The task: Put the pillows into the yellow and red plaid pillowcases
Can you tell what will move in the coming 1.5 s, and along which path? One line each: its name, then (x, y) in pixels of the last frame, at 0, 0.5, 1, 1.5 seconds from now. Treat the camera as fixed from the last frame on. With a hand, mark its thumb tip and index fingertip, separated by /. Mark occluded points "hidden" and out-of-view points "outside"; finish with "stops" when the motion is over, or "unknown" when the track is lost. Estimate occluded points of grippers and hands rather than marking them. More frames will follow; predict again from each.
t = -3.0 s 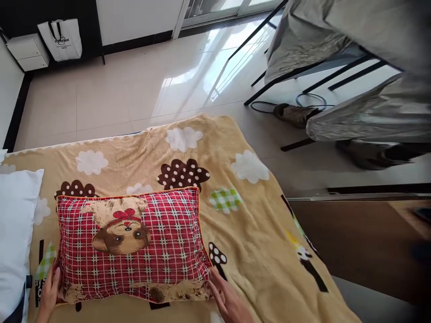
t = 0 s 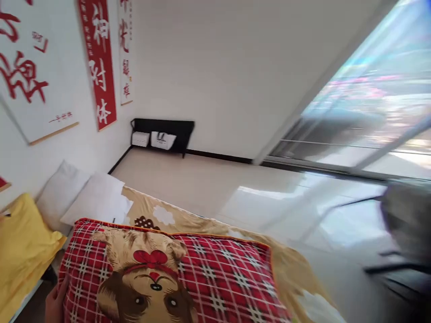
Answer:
red plaid pillow with bear print: (172, 287) (74, 277) outside outside
left hand: (69, 275)/(74, 277) outside unknown

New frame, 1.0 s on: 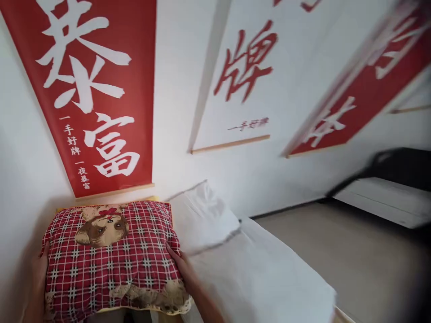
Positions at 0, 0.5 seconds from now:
red plaid pillow with bear print: (113, 256) (103, 235)
right hand: (165, 246)/(161, 249) (137, 212)/(137, 218)

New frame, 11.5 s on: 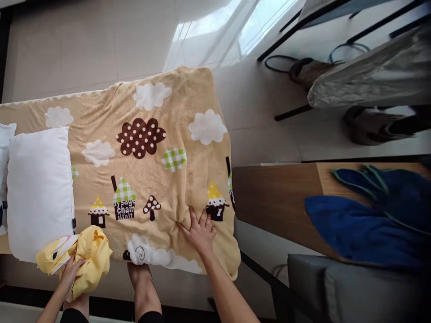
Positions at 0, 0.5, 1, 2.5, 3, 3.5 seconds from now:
yellow pillowcase with rabbit print: (81, 257) (100, 243) (126, 224) (150, 215) (127, 206) (100, 209)
white pillow: (40, 193) (40, 193) (40, 193) outside outside outside
right hand: (182, 222)/(193, 210) (196, 225)/(211, 214) (136, 236)/(137, 225) (153, 220)/(157, 230) (137, 222)/(142, 228) (104, 207)/(114, 215)

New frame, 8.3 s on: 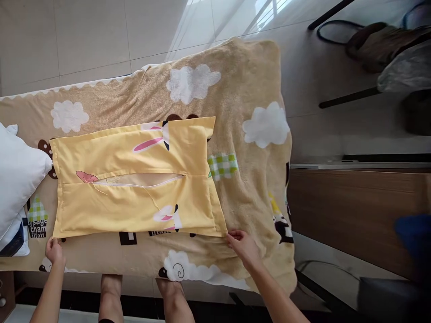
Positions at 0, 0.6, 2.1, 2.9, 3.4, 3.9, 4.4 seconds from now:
yellow pillowcase with rabbit print: (137, 180) (137, 179) (144, 178) (147, 181) (149, 188) (138, 181) (131, 178)
right hand: (224, 225)/(230, 232) (167, 206)/(165, 193) (145, 149)/(148, 136) (117, 149)/(116, 137) (190, 143)/(197, 130) (122, 163)/(120, 152) (197, 160)/(201, 147)

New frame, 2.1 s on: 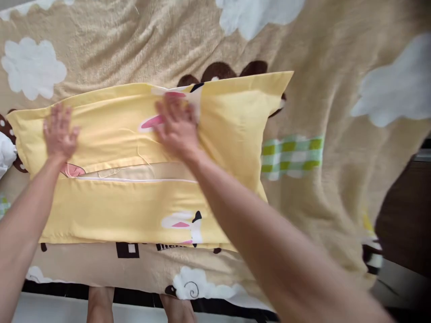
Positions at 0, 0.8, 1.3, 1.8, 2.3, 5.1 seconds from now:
yellow pillowcase with rabbit print: (145, 168) (149, 173) (151, 179) (138, 172) (128, 167) hidden
white pillow: (6, 153) (6, 153) (6, 153) (6, 153) (6, 153) outside
left hand: (80, 130)/(70, 109) (48, 129)/(34, 113) (52, 130)/(36, 114) (60, 132)/(41, 118) (97, 156)/(96, 138) unknown
right hand: (151, 127)/(156, 105) (106, 128)/(104, 109) (227, 116)/(241, 93) (114, 150)/(111, 133) (237, 144)/(247, 123) unknown

